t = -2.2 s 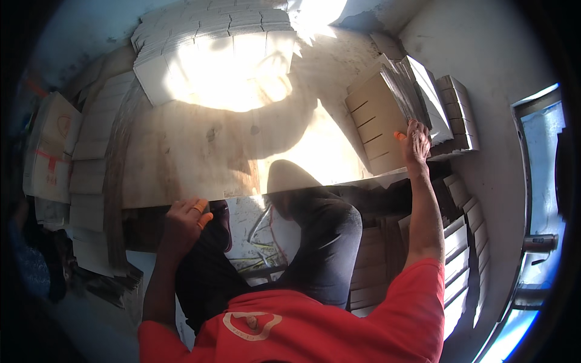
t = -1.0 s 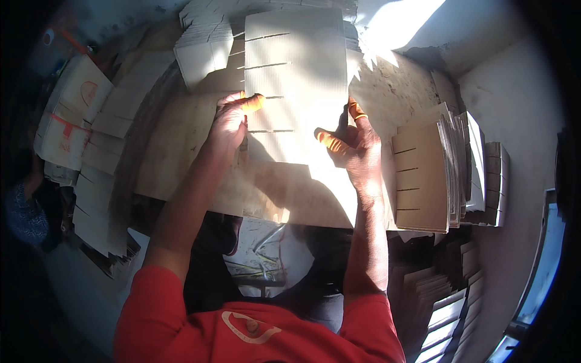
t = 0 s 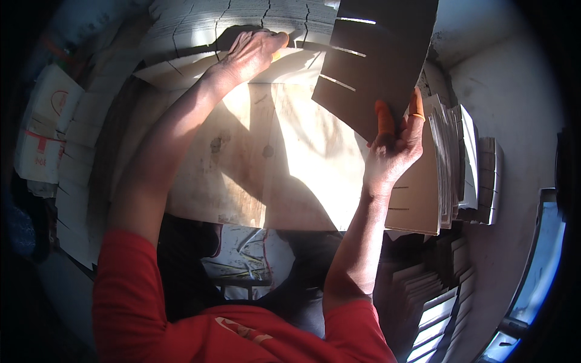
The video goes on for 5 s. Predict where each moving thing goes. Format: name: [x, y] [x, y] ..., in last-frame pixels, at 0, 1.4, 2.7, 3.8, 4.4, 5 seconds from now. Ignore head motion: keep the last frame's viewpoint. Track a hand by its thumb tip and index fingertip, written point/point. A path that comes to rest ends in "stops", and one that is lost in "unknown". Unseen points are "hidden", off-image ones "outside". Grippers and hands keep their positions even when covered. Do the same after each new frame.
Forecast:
short slotted cardboard divider: [374, 64] [357, 69] [348, 52] [345, 66] [339, 58] [336, 62]
long slotted cardboard strip: [241, 68] [238, 95] [263, 133] [271, 137] [268, 149] [268, 151]
long slotted cardboard strip: hidden [238, 57] [238, 55] [253, 76] [267, 113] [268, 115]
left hand: [268, 50]/[275, 45] [287, 95]/[292, 90] [266, 34]/[270, 26] [294, 78]/[307, 72] [271, 37]/[276, 18] [271, 37]/[278, 35]
right hand: [389, 117]/[414, 87] [366, 109]/[389, 83] [345, 117]/[374, 84] [343, 124]/[366, 90] [341, 129]/[366, 93] [342, 132]/[364, 92]

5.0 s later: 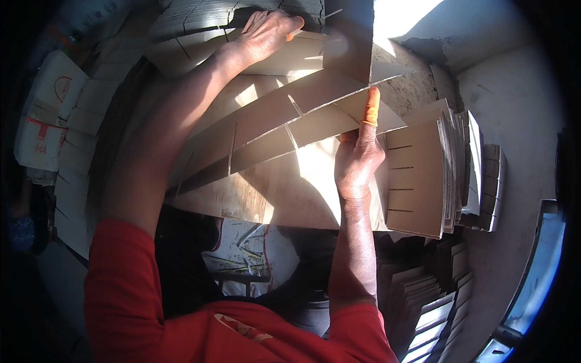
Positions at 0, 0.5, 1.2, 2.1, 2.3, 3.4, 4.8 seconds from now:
short slotted cardboard divider: [348, 59] [355, 63] [351, 69] [349, 72] [345, 72] [347, 74] [346, 115]
long slotted cardboard strip: [277, 145] [280, 144] [279, 144] [277, 153] [274, 152] [273, 154] [258, 188]
long slotted cardboard strip: [277, 109] [283, 111] [283, 116] [276, 117] [273, 118] [274, 122] [237, 165]
long slotted cardboard strip: [250, 50] [255, 54] [260, 56] [276, 76] [273, 77] [274, 82] [224, 126]
long slotted cardboard strip: hidden [241, 32] [241, 32] [248, 43] [247, 44] [252, 51] [224, 98]
left hand: [282, 30]/[289, 29] [299, 44]/[305, 43] [292, 50]/[309, 46] [274, 25]/[283, 15] [277, 23]/[281, 18] [286, 25]/[299, 22] [128, 221]/[129, 215]
right hand: [351, 130]/[375, 91] [356, 131]/[382, 95] [352, 139]/[376, 98] [349, 135]/[371, 105] [347, 138]/[367, 105] [352, 144]/[366, 108] [371, 187]/[365, 171]

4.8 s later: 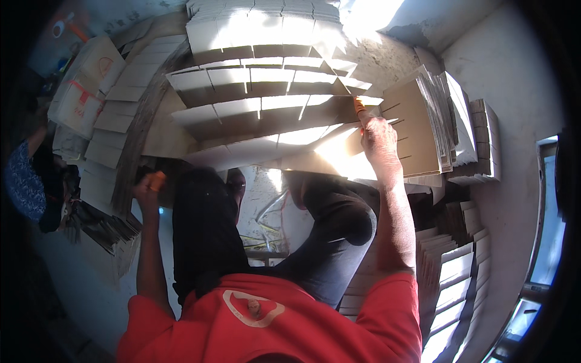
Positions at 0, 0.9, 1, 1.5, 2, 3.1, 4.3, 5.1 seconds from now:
short slotted cardboard divider: [343, 83] [347, 83] [351, 80] [357, 97] [357, 97] [357, 97] [354, 98] [364, 135]
long slotted cardboard strip: [277, 147] [284, 158] [293, 156] [299, 152] [299, 152] [293, 136] [290, 129] [289, 131]
long slotted cardboard strip: [263, 111] [239, 110] [243, 109] [267, 103] stops
long slotted cardboard strip: [254, 82] [233, 89] [238, 89] [259, 84] stops
long slotted cardboard strip: [254, 63] [228, 69] [231, 69] [252, 65] stops
short slotted cardboard divider: [410, 129] [410, 129] [410, 129] [407, 127] [413, 130] [412, 132] [416, 124] [357, 74]
left hand: [159, 176]/[159, 175] [206, 215]/[207, 217] [208, 214]/[209, 216] [205, 216]/[206, 217] [203, 224]/[204, 224] [273, 138]/[275, 134] [270, 134]/[268, 114] [281, 124]/[282, 117]
right hand: [369, 129]/[362, 117] [300, 86]/[293, 81] [306, 88]/[296, 79] [426, 135]/[427, 124] [428, 152]/[438, 139] [433, 136]/[442, 130] [435, 135]/[444, 143] [395, 66]/[398, 46]

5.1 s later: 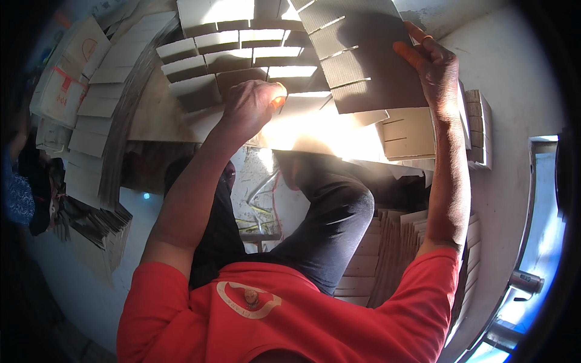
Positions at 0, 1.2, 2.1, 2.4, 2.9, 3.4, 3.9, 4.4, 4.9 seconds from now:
long slotted cardboard strip: [283, 109] [266, 114] [287, 105] [285, 104] [271, 105] [271, 108] [272, 107] [274, 105] [279, 102]
short slotted cardboard divider: [365, 53] [317, 58] [316, 72] stops
short slotted cardboard divider: [407, 134] [407, 134] [407, 134] [413, 110] [357, 50] [282, 49] [269, 48] [271, 76] [271, 76]
short slotted cardboard divider: hidden hidden hidden hidden [396, 139] [396, 139] [396, 139] [396, 139] [411, 110]
left hand: [278, 101]/[279, 95] [295, 96]/[297, 88] [277, 97]/[277, 77] [254, 95]/[252, 75] [248, 106]/[249, 92] [251, 104]/[253, 95] [252, 101]/[255, 93] [251, 102]/[248, 81] [241, 97]/[232, 79]
right hand: [401, 48]/[405, 29] [339, 78]/[338, 39] [416, 113]/[431, 105] [429, 127]/[439, 125] [404, 68]/[423, 36] [336, 56]/[341, 17] [310, 70]/[303, 44] [381, 78]/[386, 70] [428, 124]/[439, 125]

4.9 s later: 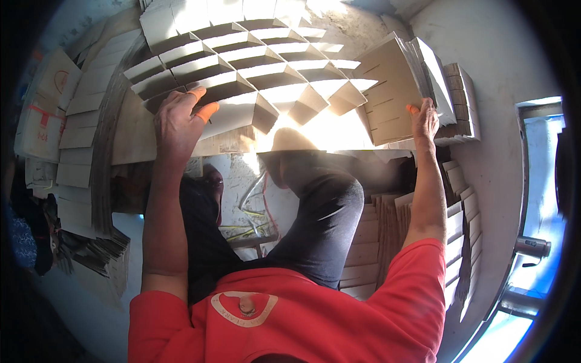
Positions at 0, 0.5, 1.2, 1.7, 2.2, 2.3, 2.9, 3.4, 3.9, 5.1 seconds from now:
short slotted cardboard divider: [331, 73] [331, 73] [331, 73] [331, 73] [331, 73] [284, 45] [307, 87] [276, 9] hidden hidden
long slotted cardboard strip: [254, 104] [240, 109] [210, 120] [222, 114] [235, 108] [235, 107] [222, 104] [155, 80] [74, 162] hidden
long slotted cardboard strip: [227, 59] [227, 59] [227, 59] [227, 59] [227, 59] [224, 62] [234, 77] hidden hidden hidden
long slotted cardboard strip: [218, 43] [218, 43] [218, 43] [218, 43] [218, 43] [201, 48] [231, 75] hidden hidden hidden
short slotted cardboard divider: [289, 73] [289, 73] [289, 73] [289, 73] [289, 73] [294, 95] [282, 95] [240, 28] hidden hidden
short slotted cardboard divider: [241, 80] [241, 80] [241, 80] [241, 80] [241, 80] [237, 78] [243, 102] [186, 51] hidden hidden
short slotted cardboard divider: [390, 93] [340, 12] [133, 90] [147, 90] [164, 99] [169, 97] [180, 114] [106, 106] hidden hidden
short slotted cardboard divider: hidden [376, 90] [376, 90] [376, 90] [376, 90] [376, 90] [376, 90] [376, 90] [383, 96] [425, 32]
left hand: [213, 106]/[202, 89] [196, 121]/[189, 101] [195, 117]/[193, 109] [194, 114]/[194, 107] [191, 113]/[188, 102] [191, 114]/[185, 100] [198, 94]/[197, 65] [142, 127]/[139, 106] [91, 144]/[87, 140] [206, 46]/[203, 33]
right hand: [411, 104]/[421, 104] [391, 23]/[412, 3] [219, 55]/[211, 27] [206, 89]/[203, 76] [207, 96]/[206, 81] [229, 57]/[239, 51] [259, 91]/[260, 82] [291, 73]/[268, 40] [404, 95]/[412, 79] [426, 63]/[429, 66]

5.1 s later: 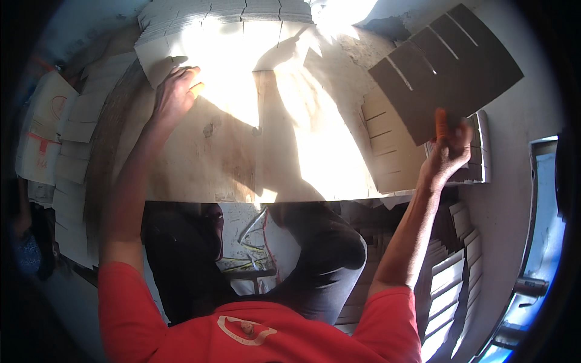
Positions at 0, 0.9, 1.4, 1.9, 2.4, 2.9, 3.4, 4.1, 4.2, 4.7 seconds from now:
short slotted cardboard divider: [445, 74] [348, 35] [339, 44] [326, 47] [329, 45] [326, 34] [315, 38] [313, 42] [312, 43] [323, 37]
long slotted cardboard strip: [227, 53] [219, 53] [226, 74] [233, 81] [247, 114] [262, 115] [257, 120] [256, 123] stops
long slotted cardboard strip: hidden hidden [225, 41] [225, 41] [225, 41] [224, 46] [224, 55] [231, 63] [235, 62] [257, 81]
left hand: [201, 84]/[197, 69] [243, 33]/[247, 31] [256, 66]/[256, 66] [266, 81]/[268, 78] [294, 112]/[292, 95] [238, 27]/[246, 19] [255, 42]/[261, 37] [267, 64]/[270, 60] [271, 68]/[274, 65] [278, 52]/[269, 36]
right hand: [442, 114]/[445, 117] [362, 79]/[373, 58] [353, 78]/[370, 58] [342, 83]/[345, 72] [334, 83]/[344, 68] [340, 82]/[342, 66] [329, 82]/[342, 59] [327, 89]/[340, 59] [325, 89]/[338, 60] [323, 90]/[334, 72]

